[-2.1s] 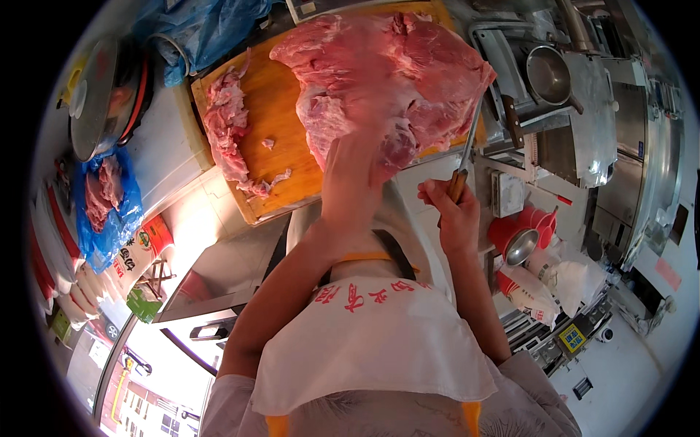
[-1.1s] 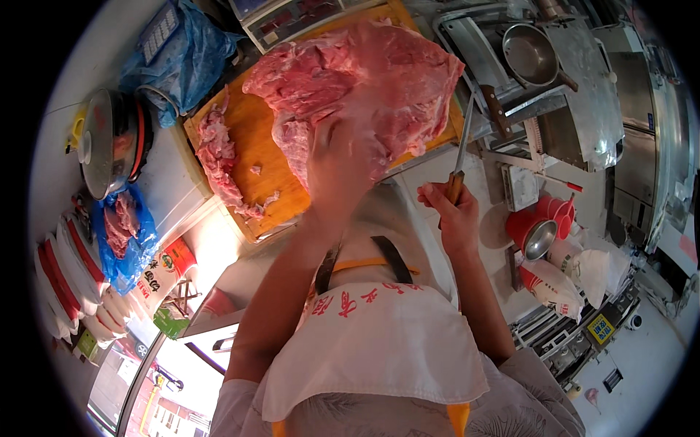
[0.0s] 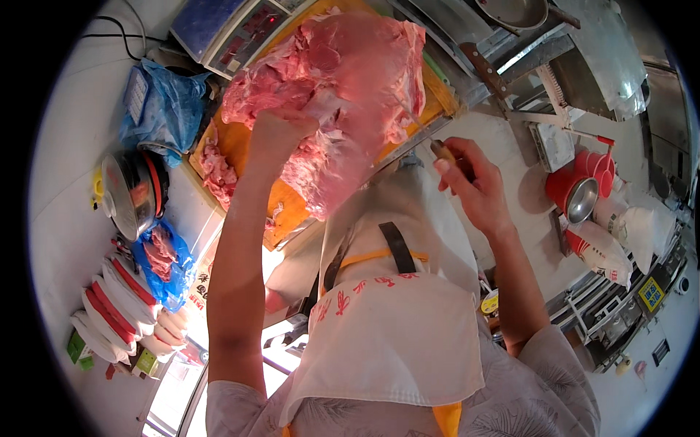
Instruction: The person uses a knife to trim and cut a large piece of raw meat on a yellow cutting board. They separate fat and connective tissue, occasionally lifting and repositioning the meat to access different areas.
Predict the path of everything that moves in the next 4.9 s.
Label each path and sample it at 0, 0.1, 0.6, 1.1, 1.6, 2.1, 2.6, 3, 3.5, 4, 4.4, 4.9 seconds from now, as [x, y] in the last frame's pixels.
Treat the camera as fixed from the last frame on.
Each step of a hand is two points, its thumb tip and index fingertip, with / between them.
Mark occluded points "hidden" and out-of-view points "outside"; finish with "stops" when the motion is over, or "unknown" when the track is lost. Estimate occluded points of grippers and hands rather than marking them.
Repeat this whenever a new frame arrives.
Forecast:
pointed knife with wooden handle: [431, 142] [426, 146] [408, 146] [390, 146] [380, 143] [352, 116] [376, 112] [364, 86] [378, 121] [356, 141] [359, 152] [353, 153]
left hand: [316, 126]/[311, 128] [313, 125]/[311, 128] [314, 125]/[312, 125] [315, 129]/[311, 129] [319, 131]/[316, 130] [316, 136]/[313, 136] [330, 119]/[317, 116] [331, 109]/[319, 109] [310, 131]/[307, 131] [306, 131]/[301, 133] [289, 137]/[284, 141] [275, 140]/[270, 148]

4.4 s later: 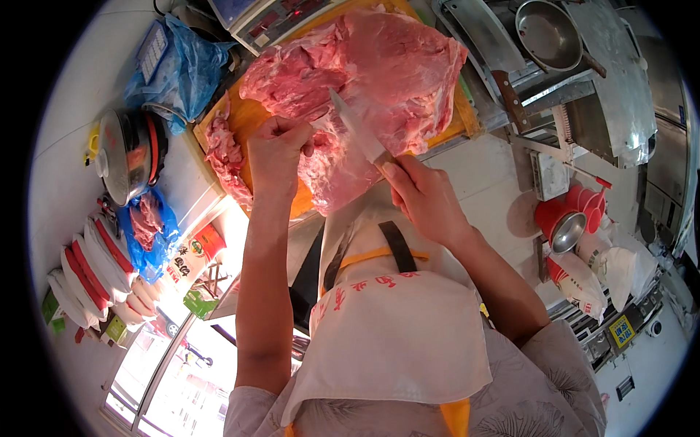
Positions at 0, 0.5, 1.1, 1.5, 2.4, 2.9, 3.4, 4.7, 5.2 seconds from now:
pointed knife with wooden handle: [380, 156] [373, 156] [385, 190] [389, 194] [404, 154] [405, 161] [384, 169] [403, 173] [415, 153]
thin strip of fatty meat trimming: hidden hidden [298, 151] [293, 164] [270, 189] [262, 178] stops
left hand: [310, 127]/[304, 130] [295, 127]/[289, 135] [292, 152]/[288, 157] [287, 164]/[283, 166] [266, 190]/[267, 186] [267, 181]/[263, 165] [270, 196]/[268, 183] [349, 193]/[342, 173] [367, 196]/[352, 165]
right hand: [389, 173]/[391, 184] [383, 173]/[393, 189] [395, 194]/[402, 201] [400, 201]/[404, 199] [414, 166]/[416, 177] [415, 173]/[409, 178] [395, 183]/[392, 187] [410, 187]/[406, 192] [424, 165]/[419, 173]

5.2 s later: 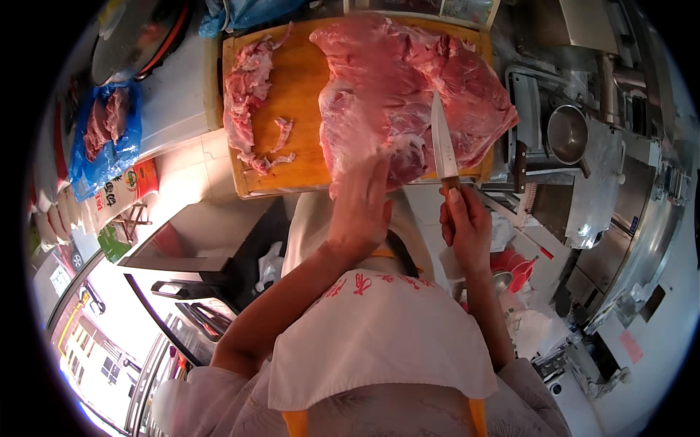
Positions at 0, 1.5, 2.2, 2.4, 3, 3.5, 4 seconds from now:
large slab of raw pork: [407, 101] [416, 102] [408, 101] [410, 99] [409, 104] [416, 103] [427, 102]
pointed knife with wooden handle: [448, 177] [502, 159] [531, 157] [530, 157] [530, 162] [516, 156] [520, 162]
left hand: [384, 195]/[388, 161] [425, 141]/[433, 115] [480, 133]/[479, 84] [479, 141]/[488, 99] [391, 42]/[375, 28] [380, 110]/[403, 79] [408, 88]/[428, 59]
right hand: [455, 191]/[440, 194] [508, 172]/[498, 181] [539, 168]/[523, 171] [538, 170]/[523, 172] [537, 174]/[523, 176] [523, 168]/[509, 170] [525, 176]/[509, 176]

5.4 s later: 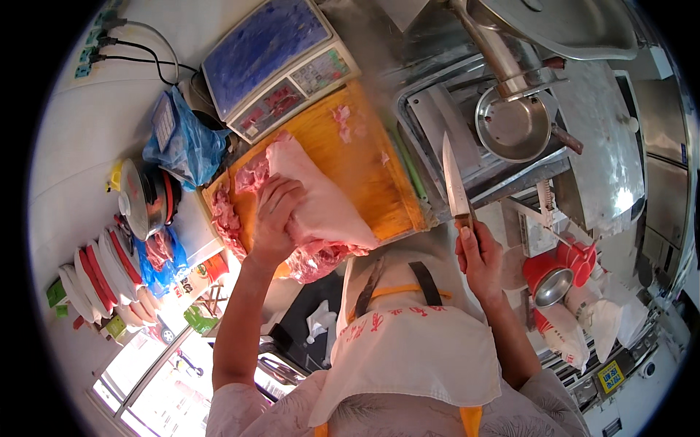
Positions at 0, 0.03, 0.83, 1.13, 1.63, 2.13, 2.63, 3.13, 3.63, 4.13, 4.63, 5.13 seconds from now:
large slab of raw pork: [306, 205] [306, 206] [313, 205] [328, 191] [337, 187] [332, 182] stops
pointed knife with wooden handle: [462, 214] [461, 214] [456, 205] [462, 200] [441, 202] [324, 171] [314, 159] [344, 188] [373, 199] [378, 210] [376, 210] [369, 212]
left hand: [297, 209]/[301, 197] [298, 209]/[301, 197] [341, 199]/[334, 176] [381, 167]/[376, 143] [282, 183]/[273, 156] [287, 194]/[274, 167] [304, 207]/[296, 192] [303, 204]/[294, 193] [309, 248]/[301, 233] [322, 246]/[311, 238] [321, 261]/[317, 251] [312, 265]/[308, 258]
right hand: [466, 229]/[458, 234] [465, 228]/[457, 233] [460, 219]/[453, 225] [468, 214]/[458, 217] [446, 218]/[440, 218] [326, 180]/[341, 176] [317, 168]/[335, 165] [351, 200]/[359, 194] [384, 214]/[385, 208] [389, 223]/[389, 220] [390, 222]/[387, 220] [382, 223]/[382, 223]

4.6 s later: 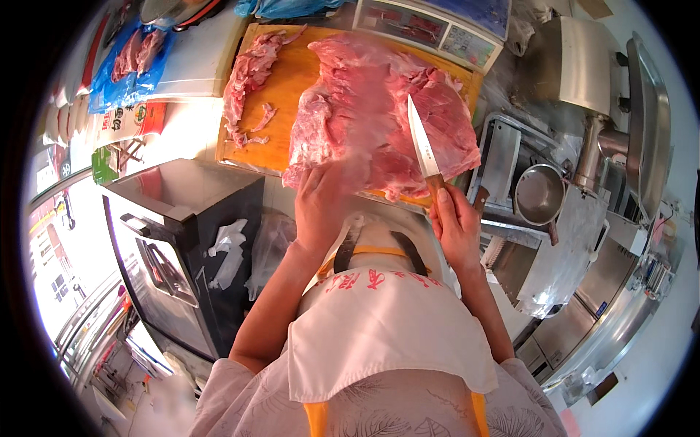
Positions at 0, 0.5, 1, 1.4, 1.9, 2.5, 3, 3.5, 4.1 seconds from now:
pointed knife with wooden handle: [433, 175] [427, 172] [414, 166] [401, 163] [423, 160] [455, 182] [428, 206] [406, 206] [396, 227]
left hand: [337, 180]/[345, 168] [317, 178]/[319, 167] [309, 184]/[307, 175] [311, 163]/[302, 162] [309, 160]/[298, 159] [392, 191]/[399, 193] [380, 196]/[386, 199] [375, 177]/[376, 185] [372, 163]/[368, 166]
right hand: [442, 192]/[430, 189] [438, 188]/[426, 188] [426, 182]/[415, 185] [415, 178]/[405, 182] [436, 177]/[425, 181] [468, 198]/[449, 200] [440, 223]/[431, 219] [412, 227]/[407, 224] [394, 236]/[399, 233]

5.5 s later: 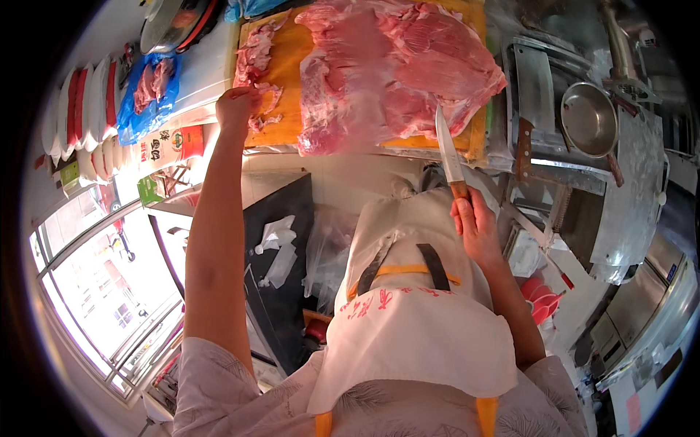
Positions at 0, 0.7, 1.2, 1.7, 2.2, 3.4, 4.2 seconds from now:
pointed knife with wooden handle: [456, 181] [486, 184] [458, 179] [471, 182] [483, 189] [536, 116] [535, 103]
left hand: [251, 92]/[249, 89] [427, 120]/[428, 108] [397, 104]/[400, 99] [418, 139]/[435, 124] [417, 121]/[424, 107] [317, 157]/[318, 149] [333, 66]/[337, 70]
right hand: [462, 199]/[454, 195] [484, 203]/[473, 197] [457, 200]/[453, 194] [469, 201]/[465, 194] [478, 206]/[474, 200] [533, 141]/[546, 135] [465, 107]/[468, 99]

